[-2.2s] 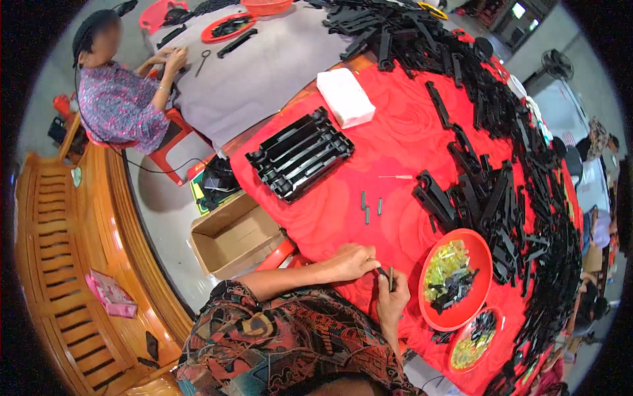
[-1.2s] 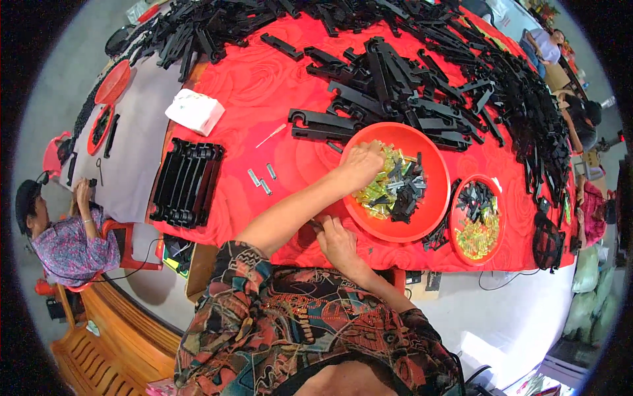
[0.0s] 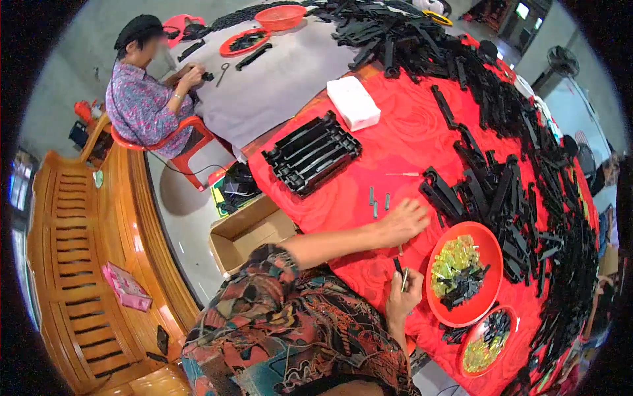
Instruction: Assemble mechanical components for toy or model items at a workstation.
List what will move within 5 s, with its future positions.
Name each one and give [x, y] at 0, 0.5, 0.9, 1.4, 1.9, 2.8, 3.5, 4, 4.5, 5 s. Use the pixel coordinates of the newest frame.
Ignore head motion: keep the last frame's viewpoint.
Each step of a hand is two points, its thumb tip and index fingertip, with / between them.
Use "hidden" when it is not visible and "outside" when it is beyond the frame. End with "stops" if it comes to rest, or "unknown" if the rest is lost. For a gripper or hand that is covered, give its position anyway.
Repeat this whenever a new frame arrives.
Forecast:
thin metal rod tool: [405, 279] [395, 279] [380, 273] [394, 260] [397, 279] [396, 265] [411, 258] [396, 235] [393, 262] [385, 254]
small black plastic strip: [398, 266] [386, 267] [370, 263] [398, 262] [399, 284] [398, 270] [413, 265] hidden hidden hidden
small yellow translucent vial: [400, 248] [400, 248] [400, 248] [400, 248] [400, 248] [400, 248] [400, 248] [393, 235] [379, 249] [374, 245]
long black plastic bracket: [438, 202] [442, 196] [389, 189] [365, 235] [381, 251] [378, 247] stops
left hand: [420, 232]/[421, 221] [440, 200]/[439, 195] [363, 192]/[365, 180] [343, 226]/[341, 223] [357, 244]/[367, 229] [358, 243]/[364, 226] [343, 239]/[341, 238] [341, 228]/[347, 222] [350, 246]/[355, 242] [359, 250]/[367, 238]
right hand: [398, 273]/[403, 272] [387, 274]/[393, 272] [373, 269]/[379, 267] [395, 267]/[401, 265] [392, 279]/[399, 275] [389, 265]/[395, 261] [400, 257]/[405, 253] [397, 241]/[403, 239] [386, 256]/[392, 255] [381, 250]/[384, 249]

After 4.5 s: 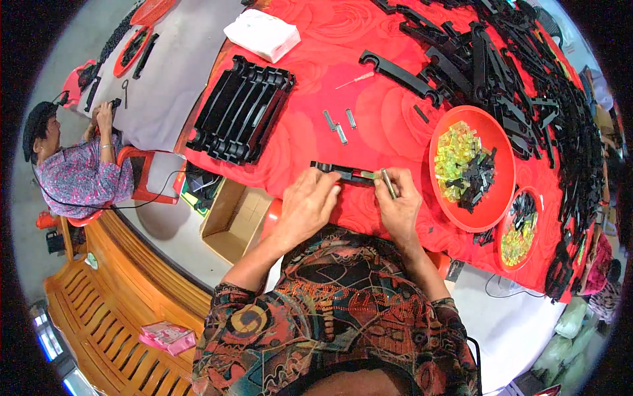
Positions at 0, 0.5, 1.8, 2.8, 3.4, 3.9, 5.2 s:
thin metal rod tool: [389, 184] [377, 179] [362, 194] [389, 198] [384, 199] [390, 201] [386, 173]
small black plastic strip: hidden hidden hidden [358, 201] [367, 206] [363, 202] [362, 175]
left hand: [333, 188]/[336, 181] [346, 186]/[348, 169] [346, 186]/[356, 175] [351, 182]/[366, 162] [359, 200]/[361, 195] [357, 196]/[358, 192] [341, 184]/[346, 175]
right hand: [378, 180]/[384, 177] [370, 177]/[373, 174] [365, 198]/[369, 176] [367, 201]/[367, 195] [373, 201]/[372, 205] [369, 204]/[373, 208] [375, 173]/[385, 181]

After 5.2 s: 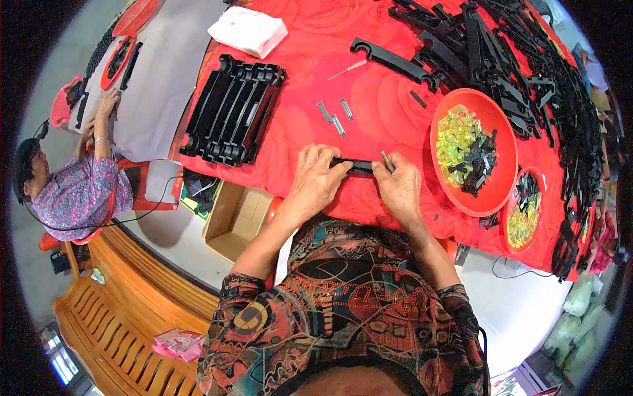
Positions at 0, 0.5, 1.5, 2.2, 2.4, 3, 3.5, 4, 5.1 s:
thin metal rod tool: [387, 161] [385, 157] [383, 158] [396, 163] [398, 166] [417, 177] [417, 173] [415, 173] [417, 185]
small black plastic strip: [362, 165] [361, 164] [363, 163] [378, 164] [377, 164] [386, 167] [387, 168] [386, 169] [377, 166]
long black plastic bracket: [359, 167] [360, 166] [362, 166] [376, 169] [376, 169] [383, 169] [383, 170] [382, 170] [377, 170]
left hand: [342, 176]/[346, 167] [346, 162]/[343, 153] [358, 166]/[349, 156] [374, 168]/[364, 160] [376, 167]/[364, 159] [373, 170]/[364, 161] [372, 171]/[364, 162] [374, 169]/[363, 161] [363, 159]/[358, 146]
right hand: [376, 163]/[386, 170] [375, 162]/[385, 166] [371, 163]/[383, 166] [387, 165]/[398, 171] [390, 162]/[398, 169] [411, 173]/[415, 169] [407, 169]/[409, 170] [402, 170]/[406, 171] [409, 179]/[414, 178]

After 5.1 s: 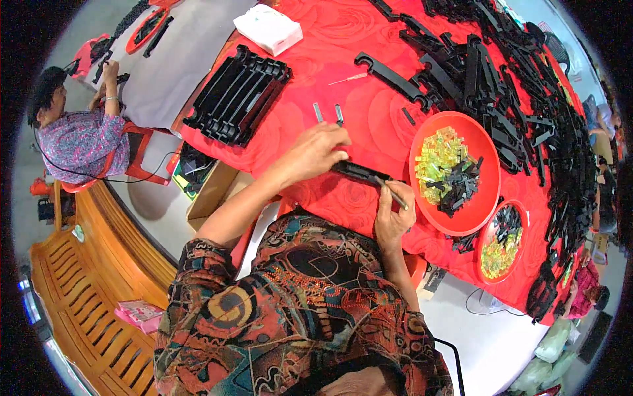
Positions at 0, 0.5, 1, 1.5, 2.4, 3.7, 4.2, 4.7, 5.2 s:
thin metal rod tool: [393, 194] [374, 183] [370, 176] [365, 175] [368, 195] [359, 205] [379, 219] [427, 251] [422, 242]
long black plastic bracket: [356, 172] [353, 171] [351, 169] [348, 171] [274, 112] [269, 107] stops
long black plastic bracket: [393, 80] [393, 80] [393, 80] [393, 80] [393, 80] [393, 80] [393, 83] [347, 99] [370, 195]
left hand: [346, 161]/[343, 149] [335, 179]/[338, 153] [335, 178]/[343, 168] [341, 176]/[344, 170] [275, 133]/[266, 119] [333, 102]/[335, 90] [372, 76]/[384, 68] [317, 119]/[318, 98] [350, 190]/[353, 182]
right hand: [386, 187]/[391, 187] [365, 179]/[372, 177] [362, 172]/[366, 170] [360, 171]/[362, 172] [362, 191]/[367, 191] [358, 195]/[359, 201] [375, 211]/[373, 216] [439, 234]/[427, 234] [444, 217]/[444, 220]

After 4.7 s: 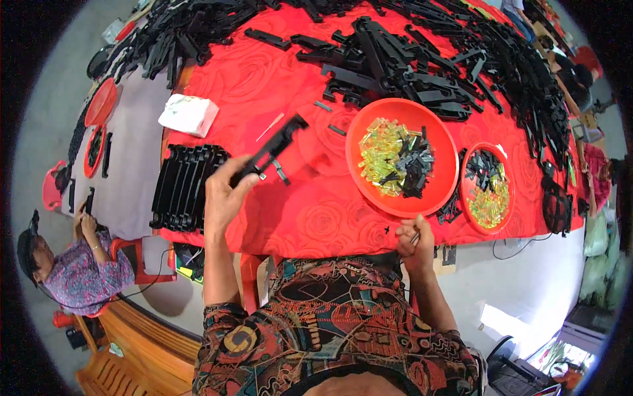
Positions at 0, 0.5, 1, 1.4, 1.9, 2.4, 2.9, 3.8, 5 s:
thin metal rod tool: [414, 239] [408, 232] [413, 235] [409, 239] [403, 202] [437, 223] [439, 234] [361, 176] hidden
long black plastic bracket: [270, 150] [335, 218] [345, 211] [351, 212] stops
large red bowl of yellow and black parts: [402, 157] [402, 153] [399, 155] [387, 153] [365, 100] [432, 124] [436, 137] [305, 102] [285, 107]
small black plastic strip: [337, 130] [337, 130] [337, 130] [337, 130] [337, 130] [337, 130] [337, 130] hidden [371, 190]
small black plastic strip: [323, 106] [323, 106] [323, 106] [323, 106] [323, 106] [323, 106] [331, 114] hidden [371, 187]
left hand: [255, 180]/[248, 161] [316, 223]/[317, 214] [330, 213]/[331, 205] [343, 214]/[345, 204] [282, 148]/[274, 143] [275, 136]/[268, 129] [328, 129]/[325, 112] [377, 214]/[388, 200] [367, 190]/[364, 183]
right hand: [418, 217]/[407, 224] [418, 199]/[418, 201] [422, 196]/[413, 199] [417, 197]/[411, 202] [411, 146]/[412, 158] [457, 180]/[453, 186] [457, 196]/[456, 202] [347, 125]/[345, 130] [379, 191]/[379, 184]

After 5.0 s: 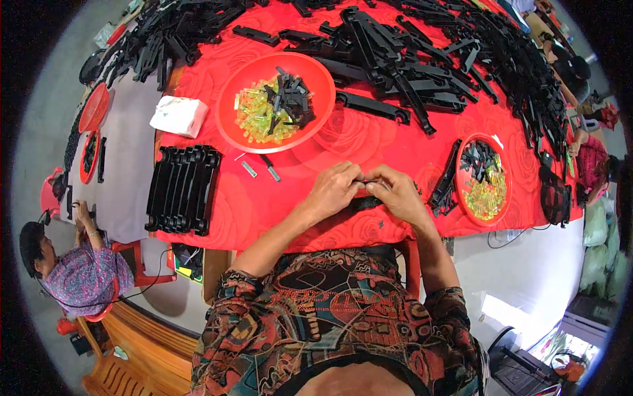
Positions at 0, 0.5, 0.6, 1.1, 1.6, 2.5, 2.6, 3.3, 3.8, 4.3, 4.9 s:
thin metal rod tool: hidden hidden hidden hidden hidden hidden hidden [396, 157] [375, 136] [351, 115] [331, 128]
long black plastic bracket: [362, 203] [350, 205] [347, 206] [336, 188] [332, 195] stops
small black plastic strip: [363, 183] [404, 159] stops
small black plastic strip: [363, 180] [404, 152] [405, 148] [405, 148] [405, 148] [384, 147] [382, 150] [378, 149] hidden hidden [397, 160]
small black plastic strip: [249, 169] [249, 169] [249, 169] [249, 169] [249, 169] [249, 169] [248, 165] [300, 183] [269, 175] [274, 173] [276, 177]
left hand: [359, 183]/[356, 176] [335, 217]/[333, 192] [327, 222]/[326, 198] [315, 204]/[313, 186] [311, 209]/[310, 189] [257, 169]/[246, 172] [253, 171]/[245, 174] [296, 189]/[290, 186] [268, 180]/[265, 177] [274, 180]/[271, 174] [274, 184]/[272, 180]
right hand: [371, 184]/[371, 177] [410, 148]/[412, 147] [418, 141]/[425, 137] [418, 114]/[428, 104] [409, 145]/[412, 140] [390, 147]/[396, 146] [387, 148]/[393, 147] [386, 153]/[386, 152] [392, 140]/[390, 134] [344, 113]/[345, 110] [325, 128]/[326, 123]

